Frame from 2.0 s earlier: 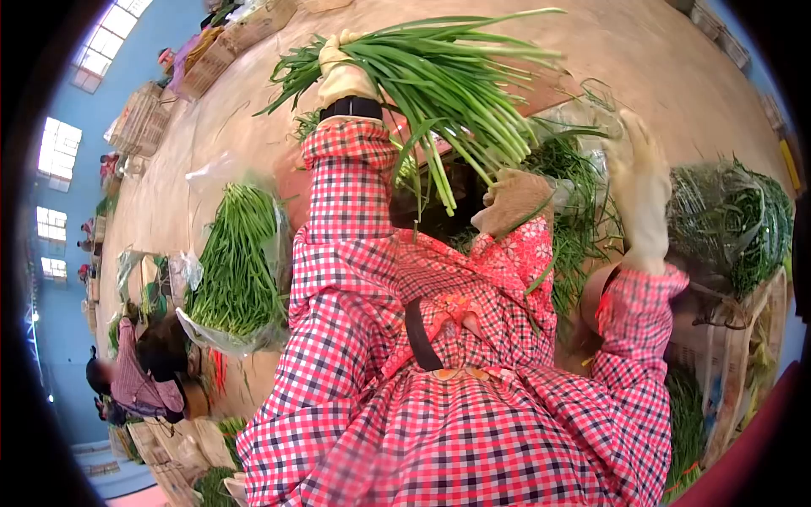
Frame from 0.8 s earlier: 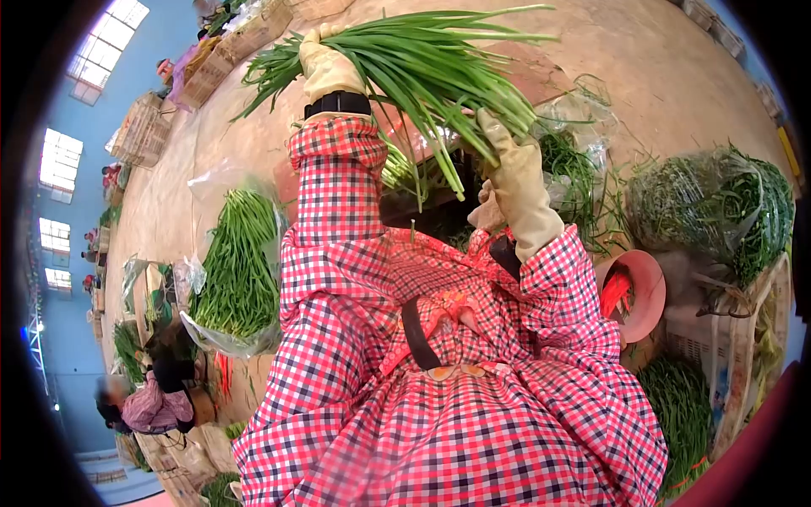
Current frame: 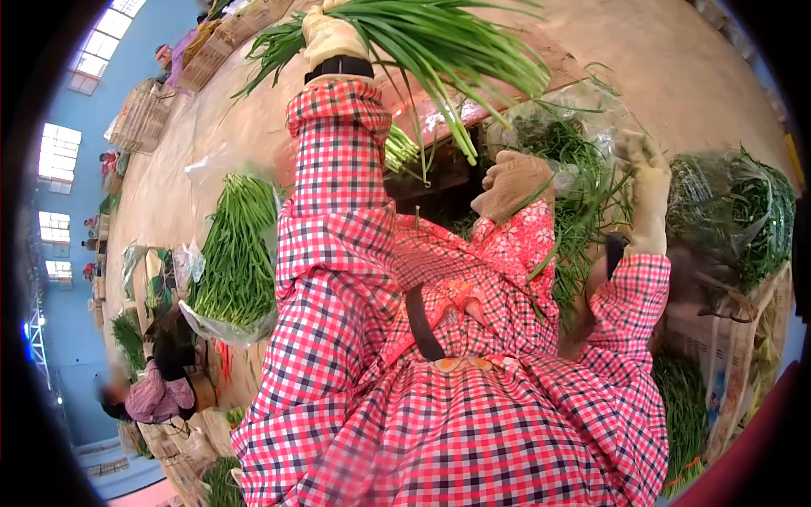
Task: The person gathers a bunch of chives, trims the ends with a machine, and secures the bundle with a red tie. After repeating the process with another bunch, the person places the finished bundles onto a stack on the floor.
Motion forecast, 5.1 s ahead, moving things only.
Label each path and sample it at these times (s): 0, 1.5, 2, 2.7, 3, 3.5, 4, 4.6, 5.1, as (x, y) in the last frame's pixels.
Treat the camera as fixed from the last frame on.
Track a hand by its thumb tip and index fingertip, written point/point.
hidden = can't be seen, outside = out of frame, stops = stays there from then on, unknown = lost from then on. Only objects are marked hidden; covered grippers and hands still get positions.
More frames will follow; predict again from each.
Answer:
bunch of green chives: (403, 35) (395, 26) (403, 56) (416, 76) (395, 76) (389, 91) (387, 111) (383, 126) (388, 111)
left hand: (327, 17)/(328, 11) (294, 14)/(307, 4) (296, 17)/(310, 18) (321, 32)/(327, 47) (305, 40)/(310, 58) (296, 42)/(298, 53) (277, 62)/(296, 72) (269, 82)/(279, 90) (284, 74)/(287, 85)
right hand: (634, 141)/(628, 141) (527, 155)/(537, 129) (549, 112)/(507, 80) (528, 114)/(526, 97) (584, 136)/(585, 115) (464, 174)/(455, 141) (486, 227)/(476, 200) (495, 213)/(490, 175) (519, 194)/(529, 161)

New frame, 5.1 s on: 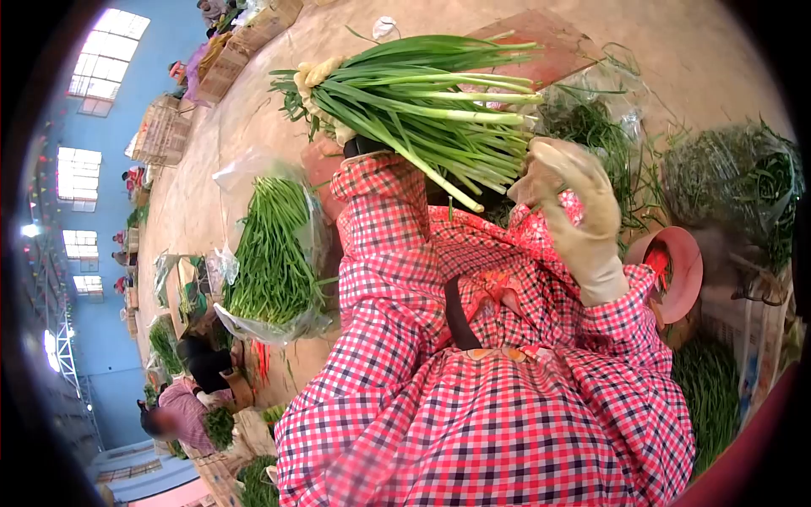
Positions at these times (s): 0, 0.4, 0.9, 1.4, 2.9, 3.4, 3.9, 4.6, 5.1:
bunch of green chives: (405, 104) (422, 111) (446, 108) (436, 99) (414, 40) (418, 37) (398, 98) (369, 122) (358, 249)
left hand: (296, 77)/(300, 87) (326, 50)/(339, 54) (367, 32)/(380, 31) (366, 21)/(381, 31) (359, 47)/(348, 41) (363, 43)/(345, 47) (299, 31)/(304, 39) (235, 93)/(254, 109) (224, 260)/(238, 274)
right hand: (543, 179)/(550, 144) (506, 147)/(506, 123) (529, 150)/(521, 130) (535, 168)/(525, 153) (543, 112)/(526, 109) (504, 63)/(502, 49) (553, 142)/(534, 125) (564, 96)/(567, 57) (532, 251)/(527, 237)

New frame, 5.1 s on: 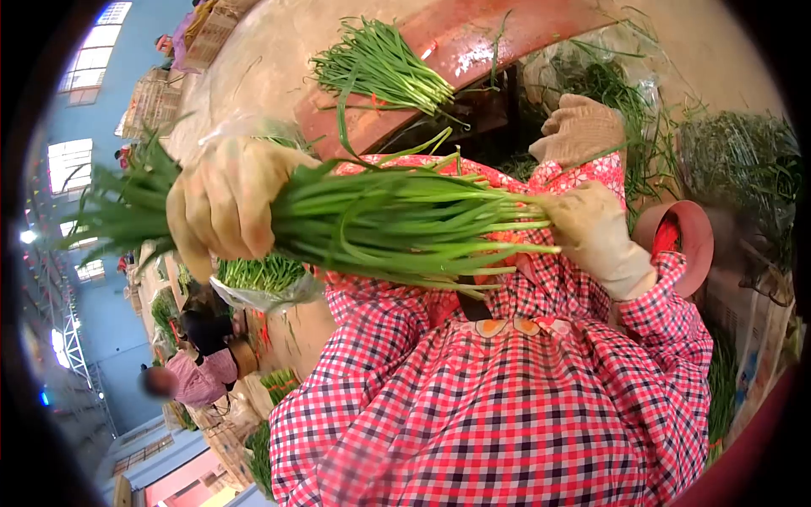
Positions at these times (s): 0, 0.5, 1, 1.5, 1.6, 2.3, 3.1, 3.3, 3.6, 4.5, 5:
bunch of green chives: (342, 218) (362, 277) (365, 286) (368, 296) (370, 291) (350, 194) (376, 113) (438, 47) outside outside (372, 18)
left hand: (183, 251)/(200, 265) (202, 322)/(219, 339) (229, 343)/(228, 350) (201, 328)/(216, 350) (201, 322)/(215, 345) (255, 141)/(264, 139) (287, 81)/(291, 50) (316, 18)/outside outside outside outside
right hand: (549, 216)/(544, 200) (532, 168)/(503, 141) (538, 157)/(524, 135) (565, 138)/(557, 129) (573, 140)/(571, 125) (428, 278)/(422, 193) (460, 206)/(452, 182) (573, 139)/(558, 115) (715, 51)/(703, 28) (570, 25)/outside (595, 93)/(588, 65)

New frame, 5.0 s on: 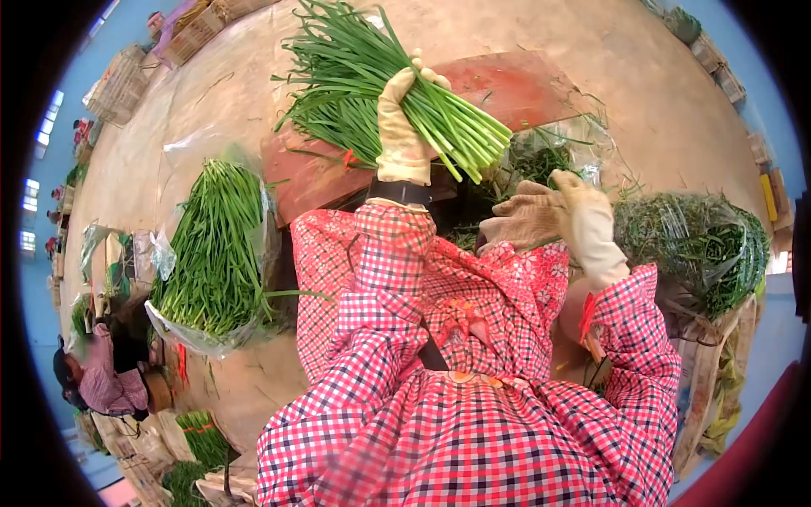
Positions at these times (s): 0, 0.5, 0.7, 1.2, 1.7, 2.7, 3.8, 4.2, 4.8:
bunch of green chives: (399, 91) (388, 69) (397, 43) (370, 96) (376, 118) (385, 115) stops
left hand: (407, 71)/(416, 57) (407, 63)/(423, 61) (408, 28)/(430, 34) (381, 92)/(384, 76) (315, 93)/(316, 79) (414, 115)/(422, 104) (404, 121)/(422, 101) (419, 119)/(428, 109) (426, 120)/(428, 108)
right hand: (557, 193)/(556, 168) (463, 142)/(504, 82) (429, 103)/(456, 55) (423, 138)/(428, 98) (441, 142)/(444, 117) (433, 150)/(448, 131) (437, 140)/(437, 130) (454, 135)/(454, 123) (435, 157)/(434, 151)

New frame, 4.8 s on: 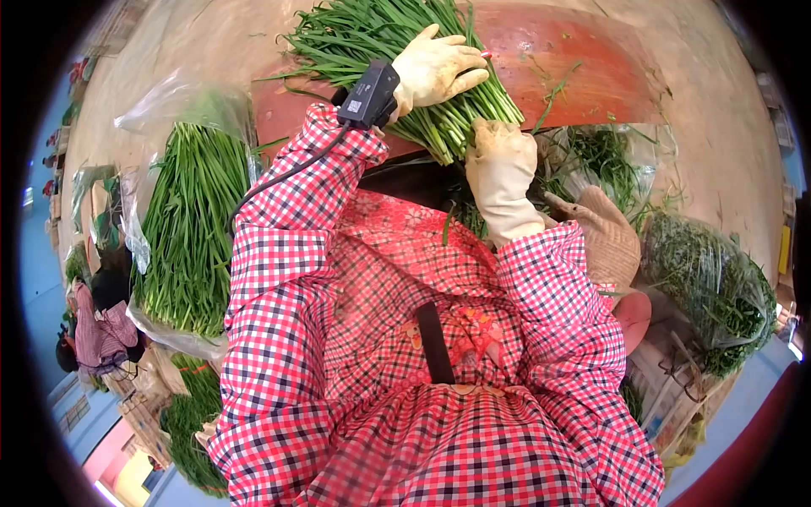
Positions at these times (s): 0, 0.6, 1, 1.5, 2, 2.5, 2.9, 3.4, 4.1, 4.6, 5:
left hand: (478, 78)/(482, 59) (472, 76)/(488, 53) (461, 47)/(471, 21) (475, 78)/(486, 58) (474, 75)/(488, 57) (472, 78)/(484, 61) (472, 77)/(480, 60) (474, 75)/(480, 55) (428, 70)/(430, 54) (176, 138)/(165, 151) (239, 101)/(186, 114)
right hand: (481, 133)/(482, 125) (506, 115)/(506, 107) (495, 126)/(492, 110) (524, 117)/(528, 102) (478, 110)/(483, 86) (486, 133)/(487, 117) (556, 153)/(551, 140) (636, 166)/(640, 148) (493, 92)/(494, 73) (242, 129)/(251, 76) (248, 106)/(258, 87)

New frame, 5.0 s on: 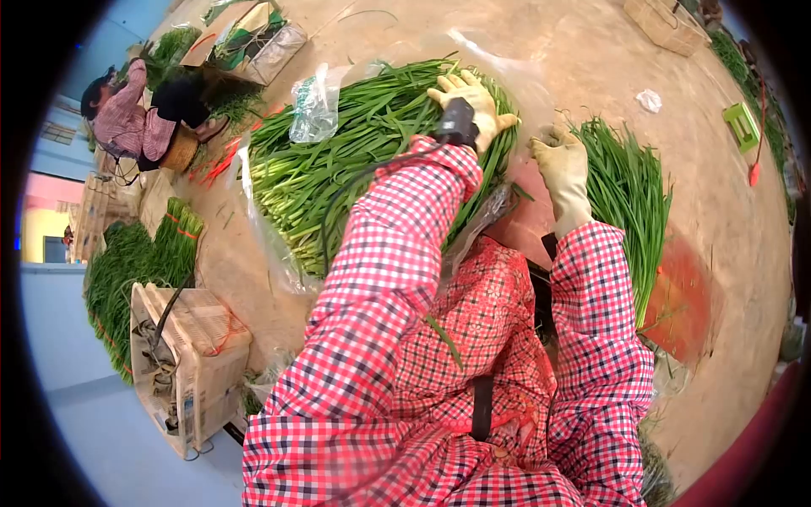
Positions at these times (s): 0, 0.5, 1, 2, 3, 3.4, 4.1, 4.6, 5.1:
bunch of green chives: hidden (472, 149) (468, 147) (480, 185) (486, 198) (481, 201) (476, 205) (486, 217) (487, 218)
left hand: (510, 118)/(457, 71) (472, 110)/(466, 94) (485, 107)/(433, 77) (503, 147)/(477, 108) (509, 110)/(511, 93) (502, 105)/(503, 102) (447, 84)/(436, 82) (521, 112)/(504, 95) (522, 131)/(518, 130)
right hand: (527, 139)/(536, 129) (502, 136)/(494, 126) (512, 86)/(528, 79) (493, 102)/(493, 102) (508, 119)/(519, 105) (531, 129)/(538, 115) (544, 134)/(548, 129) (552, 151)/(555, 136) (547, 153)/(551, 139)

